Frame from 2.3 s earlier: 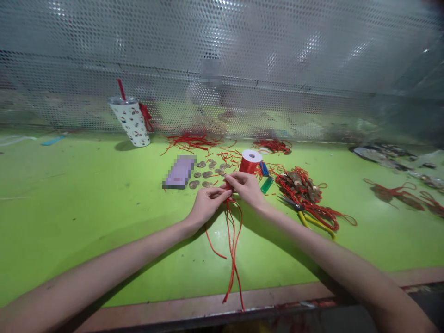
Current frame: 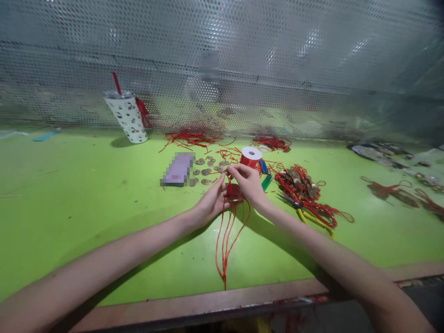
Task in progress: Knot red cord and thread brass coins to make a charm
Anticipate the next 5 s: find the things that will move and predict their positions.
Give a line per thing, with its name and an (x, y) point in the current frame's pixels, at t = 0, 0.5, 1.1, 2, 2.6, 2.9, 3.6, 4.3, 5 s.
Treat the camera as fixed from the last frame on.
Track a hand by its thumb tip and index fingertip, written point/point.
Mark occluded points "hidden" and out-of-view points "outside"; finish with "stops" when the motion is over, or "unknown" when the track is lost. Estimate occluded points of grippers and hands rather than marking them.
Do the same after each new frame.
knotted red cord: (230, 196) (227, 190) (229, 193) (220, 197) (221, 199) (221, 202) (223, 207) (225, 203) (223, 203)
left hand: (230, 170)/(237, 187) (235, 185)/(232, 194) (226, 209)/(228, 222) (225, 244)/(233, 234) (226, 246)/(231, 238) (227, 249)/(230, 243) (220, 224)/(222, 224) (219, 212)/(222, 209) (213, 219)/(217, 211)
right hand: (227, 168)/(226, 173) (228, 169)/(224, 175) (230, 174)/(231, 184) (219, 186)/(221, 186) (218, 188)/(221, 192) (218, 194)/(220, 193) (220, 208)/(218, 190) (224, 197)/(218, 189) (234, 235)/(223, 189)

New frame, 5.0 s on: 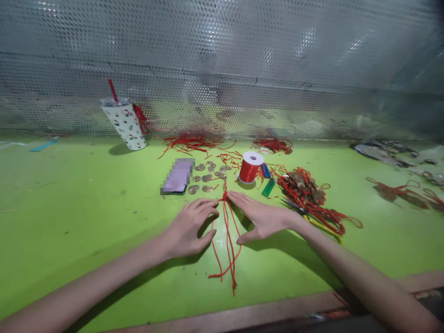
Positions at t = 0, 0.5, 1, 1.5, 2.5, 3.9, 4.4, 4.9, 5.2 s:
brass coin: hidden hidden hidden hidden hidden (249, 197) (236, 206) (232, 204) (227, 202)
small stack of brass coins: (194, 190) (194, 190) (194, 190) (192, 190) (243, 189) (257, 192) stops
left hand: (215, 227)/(219, 219) (226, 254)/(234, 228) (227, 257)/(234, 228) (228, 258)/(234, 230) (226, 250)/(235, 228) (218, 243)/(219, 239) (217, 227)/(218, 229) (222, 222)/(229, 221) (221, 221)/(228, 221)
right hand: (238, 244)/(225, 195) (244, 250)/(224, 198) (204, 188)/(211, 184) (193, 192)/(201, 186) (241, 189)/(241, 191) (260, 180)/(260, 190) (235, 207)/(230, 207) (234, 202)/(232, 205) (229, 200)/(228, 202)

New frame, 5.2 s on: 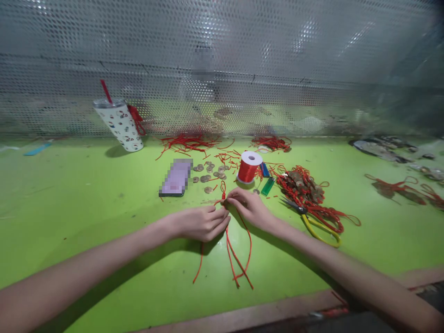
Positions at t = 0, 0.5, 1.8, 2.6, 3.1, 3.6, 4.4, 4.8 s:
brass coin: (227, 203) (228, 203) (223, 204) (227, 202) (230, 201) (227, 212) (230, 215) (229, 217)
left hand: (220, 222)/(228, 222) (226, 221)/(228, 222) (223, 284)/(234, 292) (230, 215)/(226, 214) (229, 214)/(225, 200) (228, 214)/(224, 200) (230, 223)/(232, 211) (230, 224)/(229, 213)
right hand: (228, 201)/(228, 203) (228, 205)/(225, 206) (226, 204)/(225, 206) (228, 207)/(224, 207) (230, 198)/(229, 203) (225, 205)/(225, 208) (230, 214)/(231, 224) (231, 220)/(233, 226)

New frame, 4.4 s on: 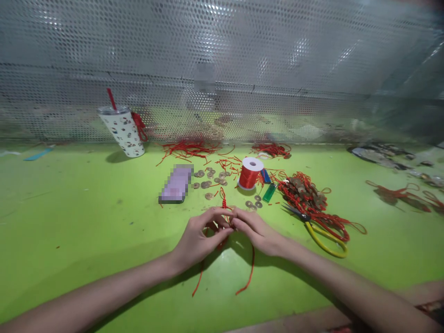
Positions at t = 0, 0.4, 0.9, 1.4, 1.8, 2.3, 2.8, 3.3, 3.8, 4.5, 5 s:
brass coin: (231, 222) (231, 224) hidden hidden hidden (229, 235) hidden hidden hidden hidden (226, 208)
left hand: (231, 230)/(234, 218) (231, 231)/(230, 220) (231, 232)/(230, 221) (231, 228)/(230, 225) (231, 231)/(231, 229) (230, 244)/(229, 239) (225, 237)/(228, 240) (225, 222)/(228, 223) (225, 214)/(229, 212) (221, 222)/(231, 210) (220, 224)/(225, 217)
right hand: (232, 221)/(232, 231) (233, 227)/(235, 234) (234, 227)/(236, 232) (232, 224)/(234, 231) (230, 226)/(233, 232) (237, 229)/(238, 235) (238, 246)/(239, 253) (229, 262)/(230, 267) (228, 262)/(228, 269) (221, 303)/(229, 292) (235, 211)/(233, 219)

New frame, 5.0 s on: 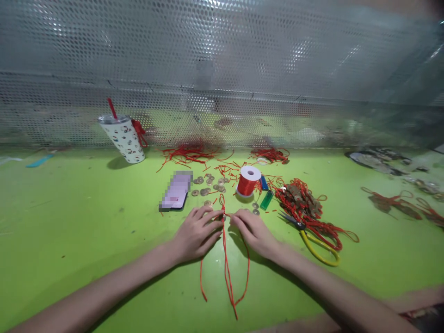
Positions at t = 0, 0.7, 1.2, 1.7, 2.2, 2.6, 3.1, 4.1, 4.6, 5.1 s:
left hand: (219, 232)/(224, 224) (221, 235)/(226, 230) (220, 235)/(225, 231) (221, 236)/(226, 229) (222, 239)/(228, 232) (222, 238)/(228, 231) (222, 238)/(228, 231) (223, 238)/(228, 231) (221, 232)/(225, 224) (222, 250)/(226, 244)
right hand: (233, 219)/(231, 226) (230, 224)/(225, 223) (228, 228)/(223, 225) (230, 221)/(229, 222) (225, 211)/(227, 214) (223, 210)/(225, 212) (223, 209)/(225, 212) (223, 194)/(219, 193) (220, 188)/(218, 191) (226, 229)/(223, 231)

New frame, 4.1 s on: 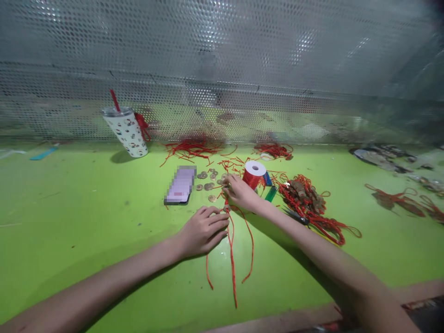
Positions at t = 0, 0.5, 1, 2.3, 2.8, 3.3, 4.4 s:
left hand: (227, 231)/(232, 225) (225, 226)/(229, 218) (226, 243)/(230, 237) (214, 249)/(212, 256) (253, 249)/(261, 243) (241, 241)/(243, 245) (232, 228)/(236, 229)
right hand: (226, 188)/(222, 188) (224, 183)/(221, 185) (230, 223)/(227, 225) (240, 236)/(243, 237) (250, 212)/(249, 213) (247, 216)/(244, 213) (232, 231)/(232, 231)

